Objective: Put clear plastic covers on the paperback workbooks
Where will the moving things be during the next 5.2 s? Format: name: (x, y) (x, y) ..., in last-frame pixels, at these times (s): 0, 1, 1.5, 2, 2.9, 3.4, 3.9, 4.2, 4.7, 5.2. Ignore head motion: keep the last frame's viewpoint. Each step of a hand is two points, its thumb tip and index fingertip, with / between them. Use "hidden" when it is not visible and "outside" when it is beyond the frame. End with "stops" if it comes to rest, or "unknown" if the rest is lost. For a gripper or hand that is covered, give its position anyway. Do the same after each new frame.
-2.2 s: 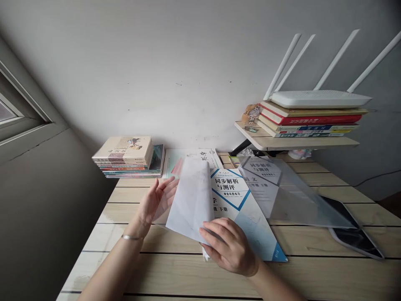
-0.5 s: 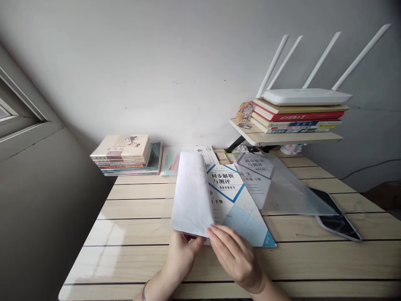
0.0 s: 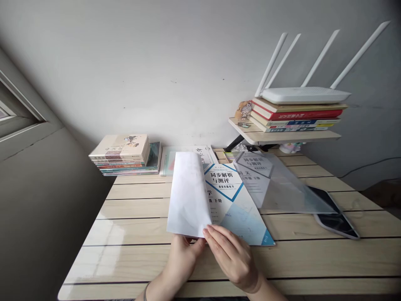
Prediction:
teal and white math workbook: (218, 201) (218, 202) (215, 202) (216, 204) (222, 207) (221, 208) (223, 208) (222, 210) stops
clear plastic book cover: (187, 198) (188, 198) (187, 201) (193, 205) (197, 210) (198, 210) (203, 210) (203, 211) (201, 211) (198, 211)
right hand: (216, 245)/(203, 232) (217, 247)/(205, 234) (215, 210)/(206, 202) (195, 158)/(195, 155) (193, 159)/(196, 161) (192, 157)/(195, 160) (189, 161)/(193, 163) (189, 162)/(193, 164) (189, 160)/(193, 163) (189, 158)/(191, 162)

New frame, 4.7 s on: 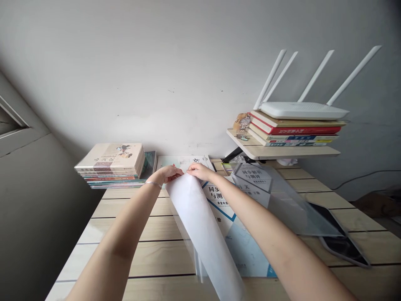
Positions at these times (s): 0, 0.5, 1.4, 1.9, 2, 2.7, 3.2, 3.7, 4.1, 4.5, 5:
teal and white math workbook: (221, 231) (219, 231) (217, 226) (218, 227) (217, 228) (218, 228) (218, 228) (216, 228) (216, 227) (214, 228) (213, 226)
clear plastic book cover: (198, 232) (196, 232) (193, 227) (186, 222) (184, 222) (185, 219) (181, 219) (179, 220) (179, 220) (177, 220) (182, 222)
left hand: (185, 177)/(181, 174) (184, 172)/(182, 167) (160, 241)/(153, 228) (178, 217)/(173, 215) (172, 215)/(172, 214) (190, 265)/(184, 258) (196, 267)/(187, 253) (197, 268)/(194, 253) (199, 269)/(193, 254) (198, 270)/(193, 254) (204, 277)/(197, 255)
right hand: (186, 172)/(191, 176) (186, 171)/(188, 175) (195, 173)/(195, 172) (208, 273)/(203, 258) (205, 272)/(199, 266) (205, 274)/(193, 261) (201, 273)/(190, 260) (198, 278)/(187, 264) (205, 279)/(192, 265) (203, 282)/(188, 272) (194, 169)/(192, 166)

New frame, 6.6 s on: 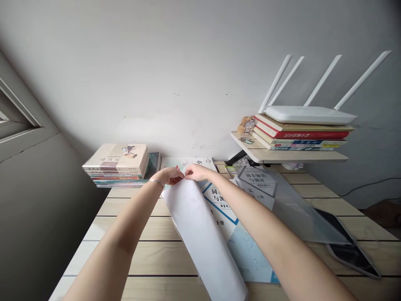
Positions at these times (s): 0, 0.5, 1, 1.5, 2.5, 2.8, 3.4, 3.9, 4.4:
teal and white math workbook: (219, 232) (219, 233) (215, 232) (234, 228) (203, 250) (198, 252) stops
clear plastic book cover: (198, 234) (197, 235) (191, 234) (234, 228) (203, 250) (198, 252) stops
left hand: (185, 181)/(184, 178) (185, 180)/(186, 176) (167, 176)/(166, 176) (206, 206)/(204, 197) (169, 217)/(165, 212) (197, 233)/(199, 216) unknown
right hand: (186, 179)/(186, 180) (183, 179)/(185, 178) (191, 172)/(190, 172) (255, 187)/(236, 194) (221, 209)/(226, 220) (217, 210)/(218, 219) (216, 209)/(220, 215) (217, 209)/(221, 217) (215, 212)/(215, 220)

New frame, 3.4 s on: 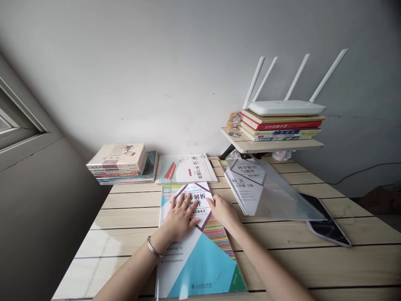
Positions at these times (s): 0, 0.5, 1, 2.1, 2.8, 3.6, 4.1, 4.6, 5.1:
teal and white math workbook: (195, 236) (194, 236) (193, 236) (191, 235) (189, 237) (189, 237) (189, 237) (191, 238) (192, 245)
clear plastic book cover: (195, 236) (194, 236) (193, 236) (191, 235) (189, 237) (194, 238) (194, 237) (195, 238) (197, 245)
right hand: (209, 198)/(213, 204) (210, 198)/(214, 206) (208, 200)/(208, 208) (205, 202)/(206, 203) (207, 206)/(203, 201) (211, 198)/(216, 199) (215, 193)/(216, 197) (207, 202)/(212, 205) (218, 210)/(227, 219)

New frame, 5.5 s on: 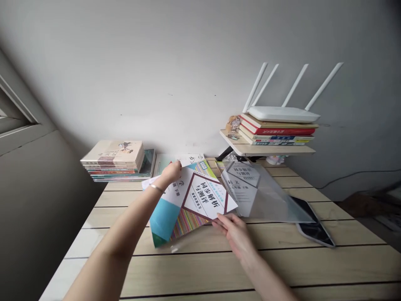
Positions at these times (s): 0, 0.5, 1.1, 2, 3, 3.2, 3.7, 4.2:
teal and white math workbook: (190, 200) (188, 200) (185, 196) (185, 195) (184, 194) (184, 193) (186, 205) (187, 206)
clear plastic book cover: (190, 205) (188, 204) (186, 201) (187, 198) (186, 197) (187, 195) (189, 208) (190, 209)
left hand: (177, 173)/(179, 172) (186, 223)/(188, 211) (171, 218)/(173, 219) (168, 214)/(177, 209) (177, 213)/(174, 216) (184, 206)/(177, 212) (198, 206)/(197, 215) (203, 210)/(196, 216)
right hand: (216, 214)/(223, 221) (226, 224)/(232, 231) (219, 216)/(208, 213) (214, 204)/(211, 206) (213, 200)/(211, 203) (213, 196)/(216, 192) (198, 210)/(203, 199) (197, 213)/(202, 200)

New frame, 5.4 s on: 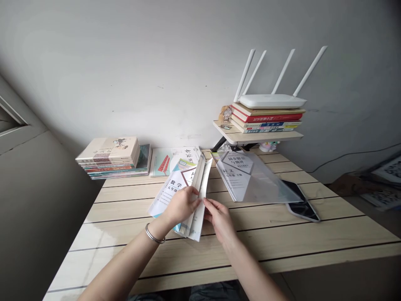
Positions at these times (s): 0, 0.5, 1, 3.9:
teal and white math workbook: (183, 196) (181, 194) (181, 195) (197, 229)
clear plastic book cover: (185, 198) (183, 197) (184, 197) (202, 197)
left hand: (199, 200)/(199, 196) (201, 205)/(194, 192) (201, 204)/(192, 190) (168, 206)/(163, 189)
right hand: (204, 199)/(200, 202) (202, 206)/(197, 200) (198, 229)/(196, 203) (222, 172)/(231, 177)

